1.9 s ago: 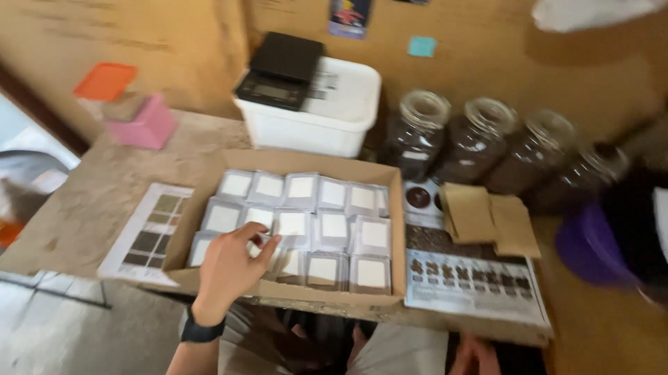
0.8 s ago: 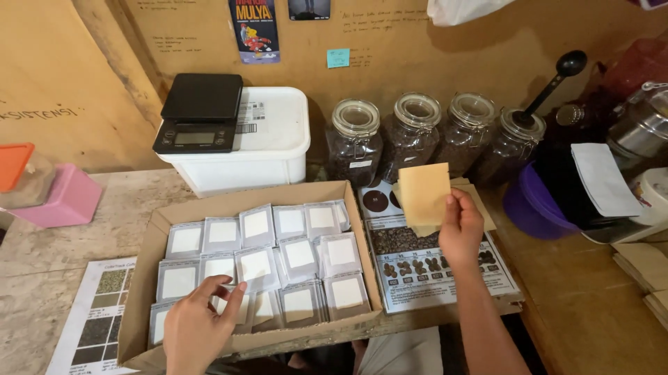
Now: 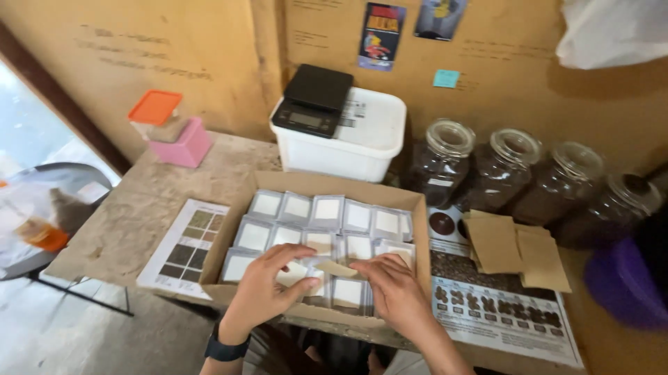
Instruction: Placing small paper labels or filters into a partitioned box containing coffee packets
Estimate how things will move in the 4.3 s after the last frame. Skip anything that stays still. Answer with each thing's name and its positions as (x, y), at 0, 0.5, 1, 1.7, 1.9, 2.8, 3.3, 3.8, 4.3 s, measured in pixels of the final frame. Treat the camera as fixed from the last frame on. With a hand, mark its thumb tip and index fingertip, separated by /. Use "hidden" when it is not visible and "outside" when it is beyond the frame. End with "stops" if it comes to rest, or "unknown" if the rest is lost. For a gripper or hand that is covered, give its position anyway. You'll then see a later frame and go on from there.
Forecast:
brown kraft paper pouch: (334, 268) (331, 256) (344, 259) (355, 254) (354, 257) (347, 257) (339, 252) (328, 248) (295, 260)
left hand: (319, 280)/(318, 256) (295, 256)/(298, 255) (314, 263)/(309, 263) (364, 278)/(352, 273) (363, 283)/(353, 274) (356, 282)/(357, 282) (347, 275)/(350, 283) (326, 283)/(342, 267) (302, 248)/(309, 222)
right hand: (368, 274)/(352, 265) (365, 274)/(374, 247) (370, 271)/(377, 271) (359, 291)/(357, 282) (358, 291)/(355, 270) (362, 283)/(354, 275) (363, 286)/(347, 273) (336, 290)/(339, 275) (306, 306)/(319, 280)

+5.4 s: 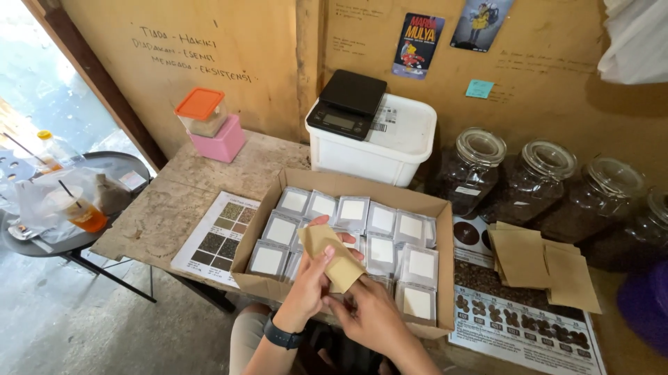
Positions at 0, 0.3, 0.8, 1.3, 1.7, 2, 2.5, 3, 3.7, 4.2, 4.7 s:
brown kraft paper pouch: (332, 256) (331, 256) (336, 255) (321, 251) (269, 225) (271, 223) (276, 221) (275, 217) (270, 213) (262, 211) (260, 211)
white drip coffee filter packet: (353, 210) (353, 210) (353, 210) (353, 210) (353, 210) (321, 206) (318, 206) (335, 181) (301, 219) (297, 216) (294, 215)
left hand: (331, 247)/(333, 223) (326, 246)/(327, 221) (312, 238)/(319, 222) (308, 242)/(306, 219) (237, 210)/(251, 208) (236, 208)/(252, 203) (241, 208)/(256, 199) (241, 205)/(250, 206) (235, 207)/(253, 206) (231, 209)/(233, 205) (230, 211)/(231, 205)
right hand: (327, 301)/(333, 284) (326, 297)/(335, 283) (327, 295)/(340, 261) (314, 305)/(318, 255) (336, 224)/(332, 215) (321, 225)/(323, 207) (326, 211)/(327, 202) (350, 184)/(342, 161) (297, 222)/(299, 219) (303, 218)/(301, 218) (306, 217)/(300, 217)

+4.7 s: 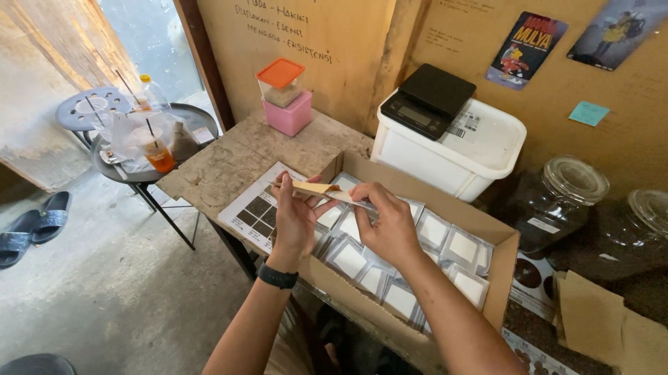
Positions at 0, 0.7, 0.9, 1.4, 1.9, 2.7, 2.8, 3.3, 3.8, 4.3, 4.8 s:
brown kraft paper pouch: (312, 187) (320, 191) (321, 192) (318, 208) (313, 212) (315, 212) (316, 211) (323, 211) (315, 212) (317, 210) (321, 209)
white drip coffee filter packet: (347, 198) (343, 202) (342, 202) (327, 215) (325, 224) (325, 230) hidden hidden hidden hidden hidden
left hand: (284, 178)/(286, 175) (295, 178)/(301, 176) (291, 176)/(302, 174) (299, 198)/(317, 203) (283, 198)/(308, 201) (287, 197)/(307, 191) (289, 197)/(308, 189) (296, 194)/(318, 187) (290, 196)/(313, 192) (294, 194)/(319, 193) (298, 195)/(320, 195)
right hand: (358, 203)/(353, 202) (344, 206)/(341, 199) (350, 200)/(346, 199) (341, 210)/(332, 210) (333, 221)/(329, 221) (335, 231)/(330, 230) (336, 227)/(332, 228) (338, 227)/(344, 229) (331, 232)/(330, 229) (326, 242)/(331, 233) (337, 227)/(330, 222)

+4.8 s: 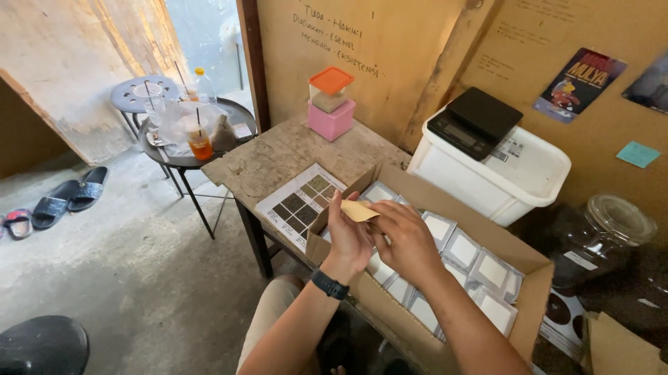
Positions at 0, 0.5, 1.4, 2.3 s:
brown kraft paper pouch: (358, 210) (387, 189) (408, 206) (406, 215)
left hand: (337, 195)/(356, 198) (361, 185)/(380, 185) (405, 199)/(407, 205) (395, 201)/(399, 214)
right hand: (373, 229)/(368, 224) (404, 200)/(414, 190) (418, 182)/(416, 196) (417, 189)/(414, 211)

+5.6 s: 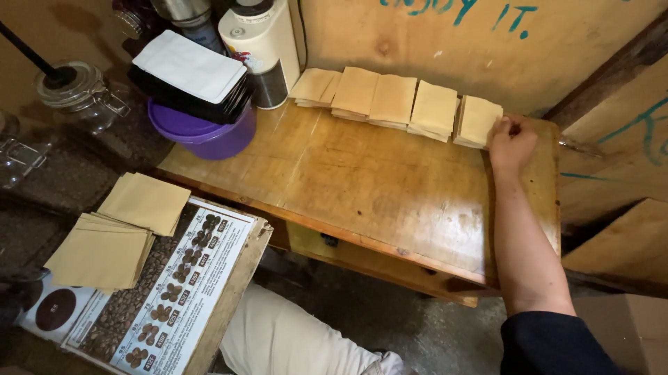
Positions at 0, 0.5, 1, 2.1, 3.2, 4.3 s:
brown kraft paper pouch: (99, 253) (99, 253) (99, 253) (96, 244) outside outside
right hand: (506, 120)/(504, 121) (516, 118)/(510, 118) (408, 147)/(400, 138) (148, 253)/(103, 252) outside outside

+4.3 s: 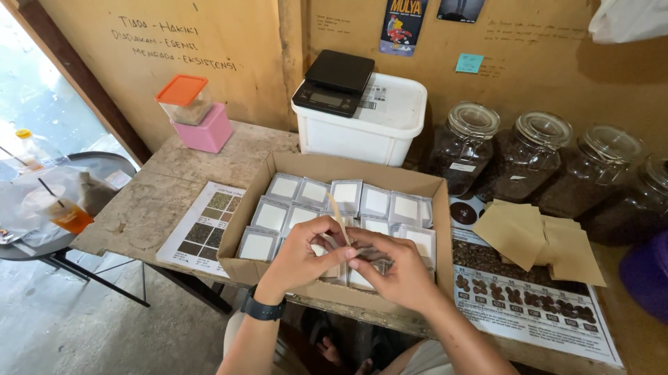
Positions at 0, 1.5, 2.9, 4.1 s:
brown kraft paper pouch: (339, 220) (316, 223) (277, 265) (288, 249)
left hand: (354, 250)/(350, 243) (336, 255)/(338, 255) (260, 268)/(244, 231) (267, 249)/(264, 215)
right hand: (351, 263)/(346, 231) (334, 279)/(329, 243) (305, 295)/(295, 277) (311, 298)/(311, 283)

